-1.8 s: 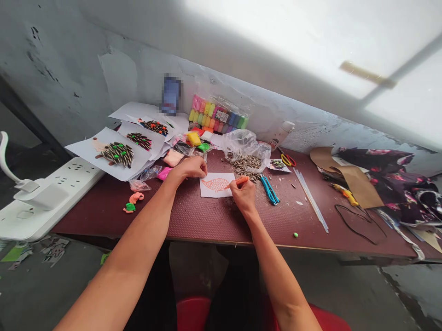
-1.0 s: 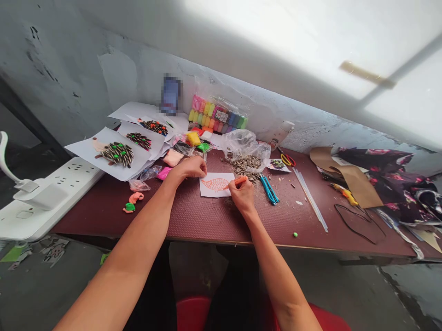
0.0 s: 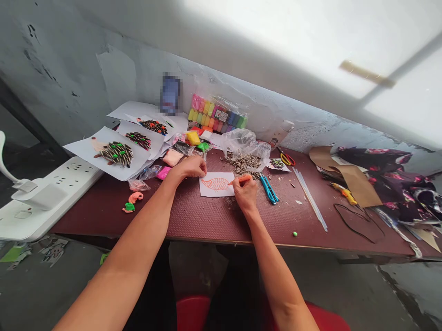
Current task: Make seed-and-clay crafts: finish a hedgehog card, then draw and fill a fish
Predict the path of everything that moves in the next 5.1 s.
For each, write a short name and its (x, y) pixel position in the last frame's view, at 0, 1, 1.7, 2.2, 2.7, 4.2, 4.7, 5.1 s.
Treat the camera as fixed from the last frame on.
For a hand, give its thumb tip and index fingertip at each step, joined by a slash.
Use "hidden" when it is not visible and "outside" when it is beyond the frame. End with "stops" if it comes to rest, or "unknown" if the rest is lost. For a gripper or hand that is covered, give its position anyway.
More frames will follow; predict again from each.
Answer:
orange marker pen: (240, 179) (240, 180) (239, 181) (243, 179) (247, 179) (250, 185) (254, 191) (258, 195)
right hand: (237, 178)/(235, 183) (237, 179)/(236, 184) (236, 180)/(235, 186) (240, 177)/(238, 184) (243, 173)/(240, 184) (251, 184)/(253, 186) (234, 168)/(231, 169) (232, 170)/(228, 170)

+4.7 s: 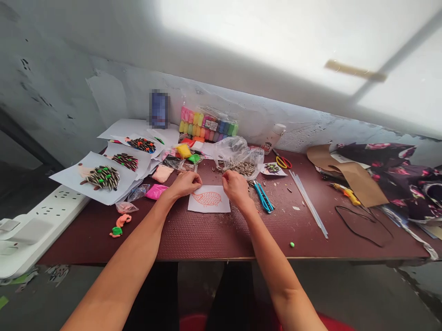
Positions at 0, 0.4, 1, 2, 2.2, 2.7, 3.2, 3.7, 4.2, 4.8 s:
packet of peach clay: (162, 173) (162, 173) (162, 173) (162, 173) (158, 174) (175, 171) (193, 168) (206, 177) stops
left hand: (198, 185)/(200, 186) (197, 185)/(200, 185) (196, 185)/(199, 187) (183, 168)/(190, 165) (177, 170)/(182, 167) (179, 171)/(185, 163) (196, 171)/(200, 171) (214, 180)/(210, 182) (213, 181)/(209, 183) (211, 182)/(212, 174)
right hand: (225, 179)/(223, 179) (223, 181)/(219, 181) (221, 184)/(217, 185) (220, 183)/(217, 184) (220, 183)/(216, 184) (220, 183)/(217, 184) (220, 182)/(216, 184) (216, 177)/(213, 178) (215, 180)/(213, 184) (215, 182)/(215, 184)

